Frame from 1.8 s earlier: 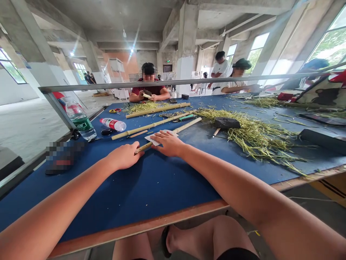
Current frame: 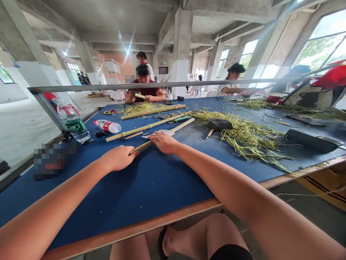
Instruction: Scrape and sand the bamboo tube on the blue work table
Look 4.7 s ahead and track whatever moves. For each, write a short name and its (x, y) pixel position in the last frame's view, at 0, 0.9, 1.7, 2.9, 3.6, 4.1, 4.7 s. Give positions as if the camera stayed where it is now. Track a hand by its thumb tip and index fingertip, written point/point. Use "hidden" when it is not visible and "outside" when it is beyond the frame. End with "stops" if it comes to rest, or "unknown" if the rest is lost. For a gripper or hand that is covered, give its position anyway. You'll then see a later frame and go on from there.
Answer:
sandpaper sheet: (161, 134) (164, 132) (182, 126) (180, 127) (179, 126) (177, 126) (175, 127)
left hand: (139, 152)/(133, 158) (137, 153)/(131, 158) (135, 149)/(127, 156) (136, 151)/(131, 153) (135, 150)/(128, 156) (135, 150)/(128, 156) (135, 152)/(125, 157)
right hand: (153, 138)/(148, 137) (157, 138)/(152, 137) (171, 129)/(167, 129) (168, 130)/(165, 129) stops

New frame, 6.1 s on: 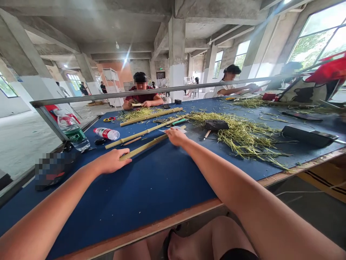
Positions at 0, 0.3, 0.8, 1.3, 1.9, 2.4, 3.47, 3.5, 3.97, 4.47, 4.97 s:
sandpaper sheet: (176, 129) (170, 132) (175, 130) (178, 129) (182, 129) (162, 135) (155, 137) (156, 137) (162, 133) (177, 128) (184, 128)
right hand: (168, 134)/(164, 133) (162, 137)/(158, 136) (165, 135)/(162, 134) unknown

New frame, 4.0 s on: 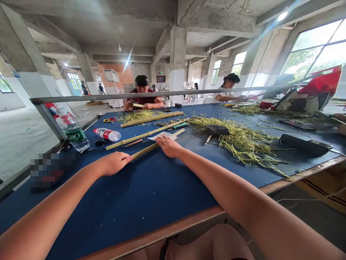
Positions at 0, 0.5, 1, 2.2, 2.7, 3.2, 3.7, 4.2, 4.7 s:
sandpaper sheet: (164, 136) (179, 132) (186, 132) (165, 136) (157, 140) (172, 134) (179, 133) (163, 138) (160, 138)
left hand: (134, 157)/(125, 167) (134, 158)/(126, 167) (135, 163)/(127, 165) (135, 158)/(129, 161) (136, 158)/(129, 163) stops
right hand: (159, 143)/(155, 140) (171, 136)/(168, 133) (178, 134)/(175, 133) (160, 142)/(155, 140) (150, 147)/(147, 144) (165, 139)/(162, 138) (174, 137)/(170, 136) (163, 144)/(157, 142) (155, 145)/(151, 143)

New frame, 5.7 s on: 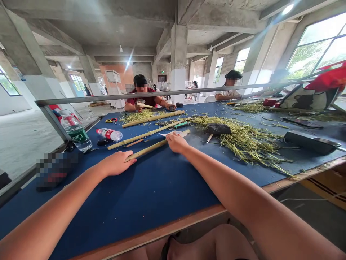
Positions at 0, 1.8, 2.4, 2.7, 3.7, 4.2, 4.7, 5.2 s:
sandpaper sheet: (174, 134) (171, 135) (170, 136) (160, 139) (175, 134) (183, 133) (170, 136) (168, 135)
right hand: (168, 139)/(165, 138) (168, 139)/(165, 139) (166, 138)/(165, 140) (154, 144)/(156, 145) (167, 139)/(166, 137) (173, 135)/(172, 135) (164, 140)/(161, 138) (162, 142)/(160, 139)

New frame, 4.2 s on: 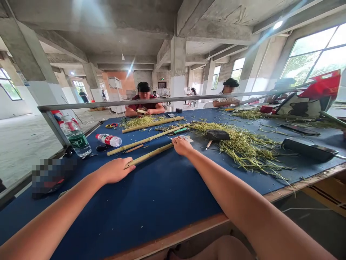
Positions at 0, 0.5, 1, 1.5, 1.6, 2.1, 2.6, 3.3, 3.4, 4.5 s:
sandpaper sheet: (182, 139) (170, 142) (168, 141) (171, 141) (174, 140) (177, 139) (168, 142) (175, 140) (173, 140) (168, 142)
right hand: (173, 141)/(171, 141) (164, 146)/(161, 144) (162, 148)/(160, 144) (165, 146)/(162, 144) (167, 145)/(164, 144) (170, 143)/(168, 143) (163, 147)/(159, 145) (169, 145)/(166, 143) (166, 146)/(164, 143) (162, 148)/(159, 145)

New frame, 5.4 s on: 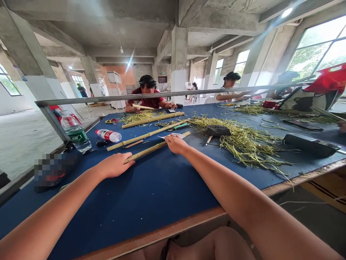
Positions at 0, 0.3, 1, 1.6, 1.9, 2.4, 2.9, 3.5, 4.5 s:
sandpaper sheet: (172, 136) (168, 137) (176, 134) (172, 136) (172, 136) (166, 137) (166, 138) (171, 136) (181, 134)
right hand: (167, 141)/(164, 140) (161, 144)/(158, 141) (171, 139)/(167, 138) (166, 140)/(165, 140) (166, 141)/(164, 139) (162, 144)/(158, 143) (161, 143)/(158, 141) (165, 142)/(162, 140) (172, 137)/(170, 135)

